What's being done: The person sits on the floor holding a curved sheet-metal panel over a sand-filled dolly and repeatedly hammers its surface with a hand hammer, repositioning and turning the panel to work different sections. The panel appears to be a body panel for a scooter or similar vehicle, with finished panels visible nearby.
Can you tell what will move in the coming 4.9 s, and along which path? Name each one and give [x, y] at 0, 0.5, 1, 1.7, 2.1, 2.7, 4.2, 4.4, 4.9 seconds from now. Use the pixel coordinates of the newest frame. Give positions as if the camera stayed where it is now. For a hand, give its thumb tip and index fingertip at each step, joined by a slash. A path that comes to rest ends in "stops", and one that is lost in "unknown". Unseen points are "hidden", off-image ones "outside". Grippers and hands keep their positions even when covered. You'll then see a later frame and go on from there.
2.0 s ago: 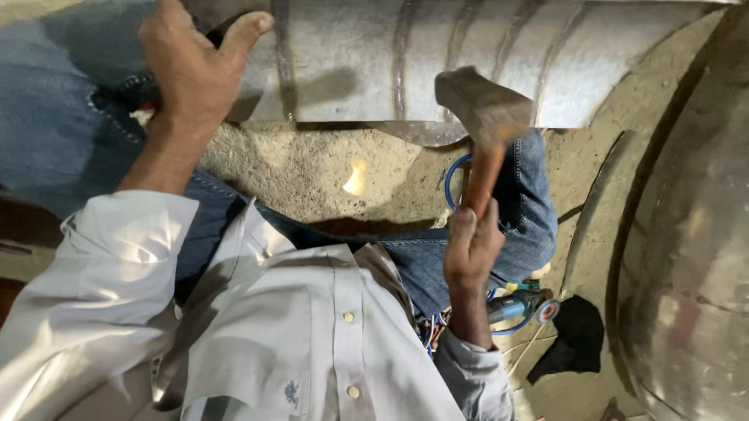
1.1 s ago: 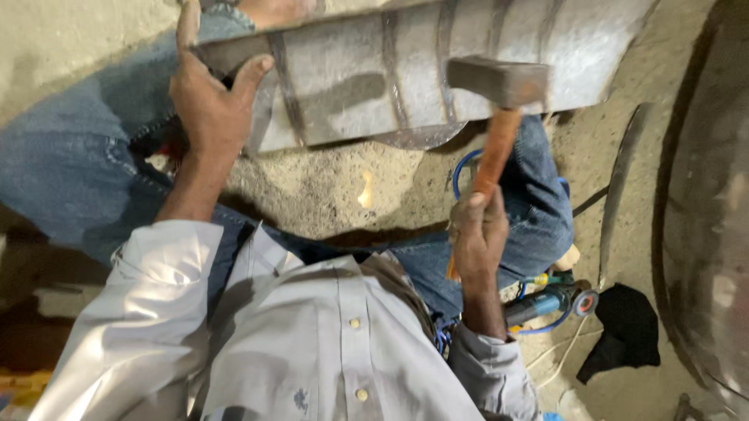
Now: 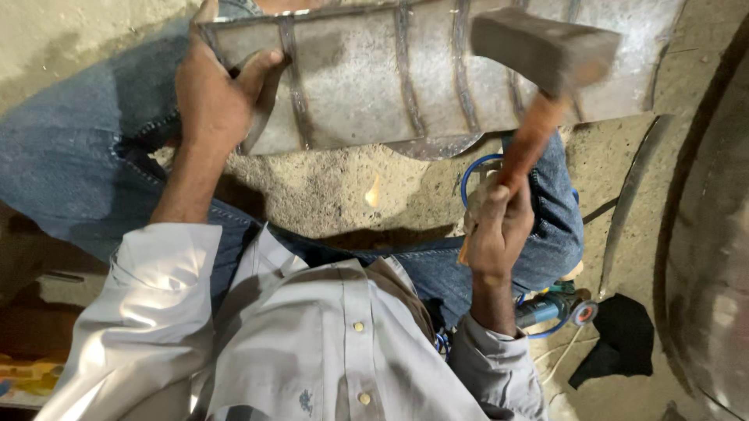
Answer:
curved welded sheet-metal panel: [433, 72] [424, 87] [422, 89] [404, 77] [367, 47] [407, 54] [316, 159] [319, 169] [315, 169]
hammer with orange handle: [534, 129] [481, 149] [502, 129] [474, 122] [497, 206] [416, 241] [436, 331] stops
left hand: [272, 67]/[210, 9] [271, 82]/[208, 38] [265, 74]/[203, 30] [257, 68]/[219, 51] [217, 45]/[172, 17] [330, 117]/[339, 93] [180, 242]/[183, 237] [185, 247]/[187, 242] [189, 253]/[194, 247]
right hand: [496, 186]/[480, 184] [462, 189]/[463, 190] [475, 192]/[466, 187] [448, 172]/[451, 174] [441, 226]/[456, 235] [413, 225]/[424, 220] [279, 282]/[252, 213] [343, 181]/[357, 67] [338, 197]/[381, 73]

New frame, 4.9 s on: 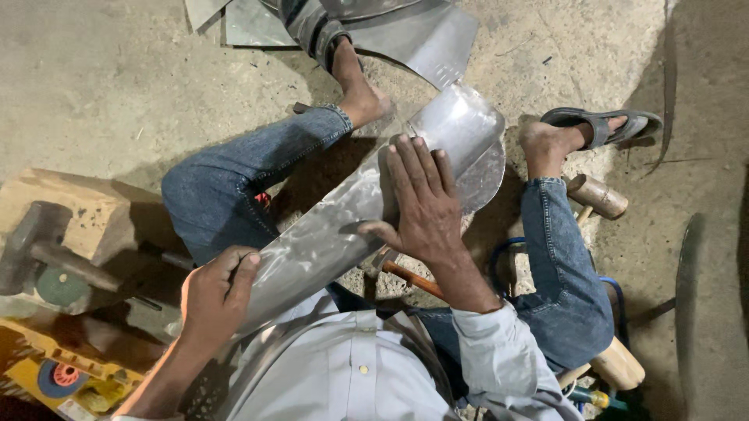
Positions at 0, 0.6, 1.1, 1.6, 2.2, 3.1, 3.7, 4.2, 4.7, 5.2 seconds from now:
curved welded sheet-metal panel: [351, 213] [359, 210] [349, 197] [352, 193] [351, 194] [395, 198] [423, 173] [423, 175] [425, 172] [471, 135]
hammer with orange handle: [407, 276] [407, 276] [407, 276] [407, 276] [407, 276] [407, 276] [407, 276] [407, 276] [407, 276] [434, 280]
left hand: [254, 256]/[257, 257] [255, 254]/[258, 252] [250, 235]/[251, 240] [250, 234]/[252, 239] [249, 236]/[251, 236] [331, 230]/[334, 225] [346, 234]/[350, 231] [345, 235]/[352, 230] [359, 234]/[358, 217] [403, 190]/[407, 167]
right hand: [363, 225]/[396, 144] [398, 199]/[441, 133] [320, 255]/[353, 180] [311, 303]/[313, 233] [286, 328]/[275, 260] [467, 76]/[508, 36] [407, 155]/[461, 113] [359, 225]/[414, 177] [381, 289]/[396, 250] [425, 289]/[429, 292]

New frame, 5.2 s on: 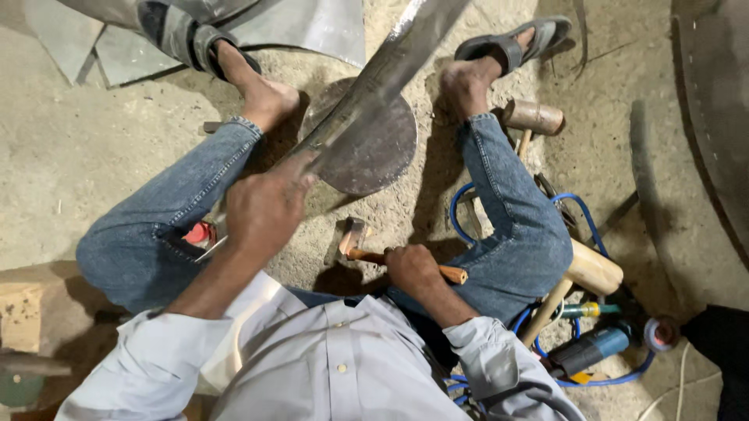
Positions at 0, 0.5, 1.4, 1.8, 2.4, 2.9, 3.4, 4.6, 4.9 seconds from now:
curved welded sheet-metal panel: [357, 105] [352, 134] [329, 136] [318, 133] stops
hammer with orange handle: [380, 258] [410, 275] [397, 166] [387, 164] [456, 211] [408, 181] [397, 159] [400, 180] [414, 178]
left hand: [309, 184]/[308, 159] [314, 213]/[307, 184] [209, 153]/[185, 145] [196, 149]/[176, 143] [198, 160]/[181, 154] [200, 162]/[175, 151] [195, 158]/[167, 149] [193, 167]/[160, 155] [196, 164]/[169, 155]
right hand: [392, 265]/[398, 266] [430, 320]/[448, 309] [414, 210]/[415, 217] [411, 199]/[406, 211] [431, 240]/[424, 232] [410, 214]/[414, 205] [407, 204]/[405, 216] [407, 214]/[403, 223] [419, 218]/[412, 223]

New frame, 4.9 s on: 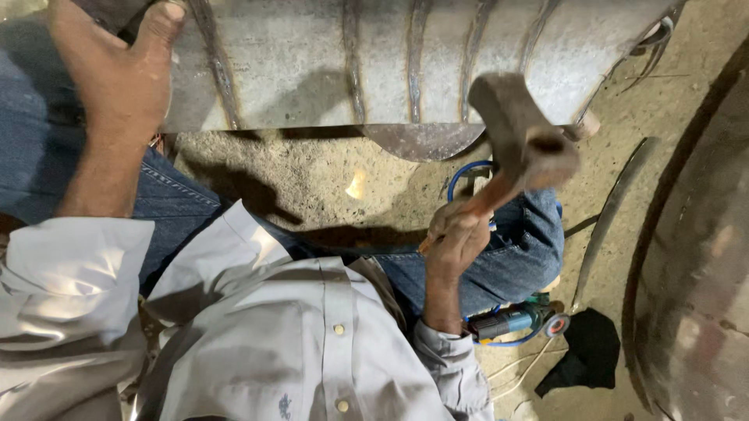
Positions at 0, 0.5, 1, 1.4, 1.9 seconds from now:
hammer with orange handle: [501, 185] [458, 156] [477, 185] [468, 185] [502, 201]
left hand: [179, 24]/outside [174, 28]/outside [177, 33]/outside [172, 28]/outside [162, 32]/outside
right hand: [467, 216]/[447, 209] [447, 205]/[434, 202] [455, 217]/[439, 215] [448, 217]/[439, 215] [477, 243]/[450, 241]

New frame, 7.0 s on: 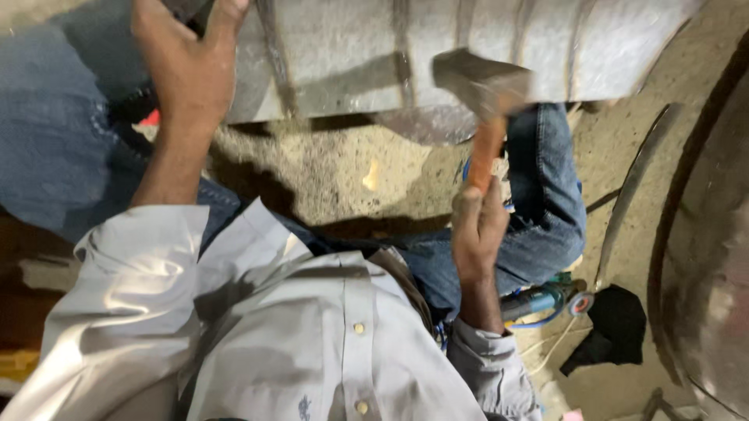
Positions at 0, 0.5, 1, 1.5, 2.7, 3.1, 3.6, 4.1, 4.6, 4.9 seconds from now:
curved welded sheet-metal panel: [427, 44] [439, 35] [449, 46] [444, 40] [440, 14] outside outside [433, 98] [515, 120] [569, 50]
hammer with orange handle: [487, 140] [525, 121] [546, 171] [534, 112] [621, 115] [504, 216] [433, 279] [492, 407] stops
left hand: outside outside [268, 4]/outside [262, 4]/outside outside outside [376, 56]/[402, 23] [362, 137]/[366, 117] [395, 244]/[415, 204] [451, 256]/[521, 170]
right hand: [474, 185]/[468, 186] [495, 183]/[479, 166] [494, 201]/[485, 185] [476, 171]/[474, 177] [461, 129]/[481, 123] [474, 95]/[483, 95] [419, 203]/[429, 194] [481, 157]/[447, 124] [583, 153]/[526, 85] [550, 154]/[509, 83]

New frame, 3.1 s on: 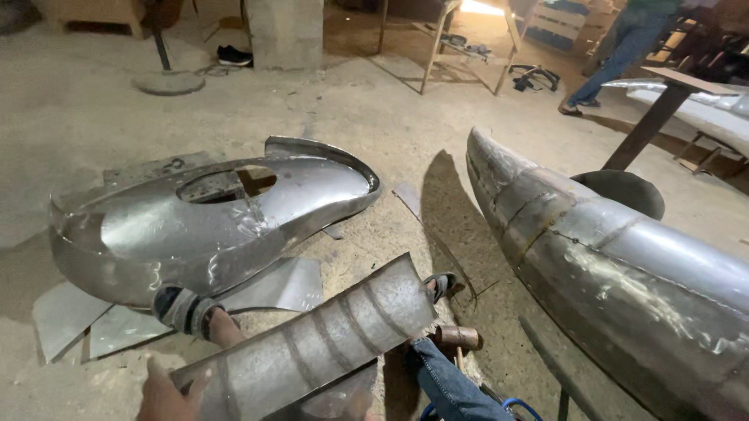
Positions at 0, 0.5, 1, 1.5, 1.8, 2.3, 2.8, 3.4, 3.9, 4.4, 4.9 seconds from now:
curved welded sheet-metal panel: [310, 349] [312, 341] [318, 393] [339, 373] [333, 338] [298, 344] [247, 350] [205, 368] [214, 372] [248, 356] [342, 346]
hammer with orange handle: [346, 416] outside outside outside outside outside outside outside outside hidden hidden
left hand: [210, 359]/[159, 351] [289, 393]/[298, 371] outside/[277, 419] outside outside/[318, 382] outside [236, 297]/[196, 237] outside [226, 401]/[226, 338] outside outside
right hand: [365, 387]/[374, 385] outside [373, 416]/[353, 412] [396, 372]/[357, 361] [379, 382]/[350, 364] [353, 386]/[328, 374] [315, 408]/[287, 401] [324, 412]/outside [317, 407]/[271, 420] [325, 391]/[294, 395] [393, 342]/[361, 329]

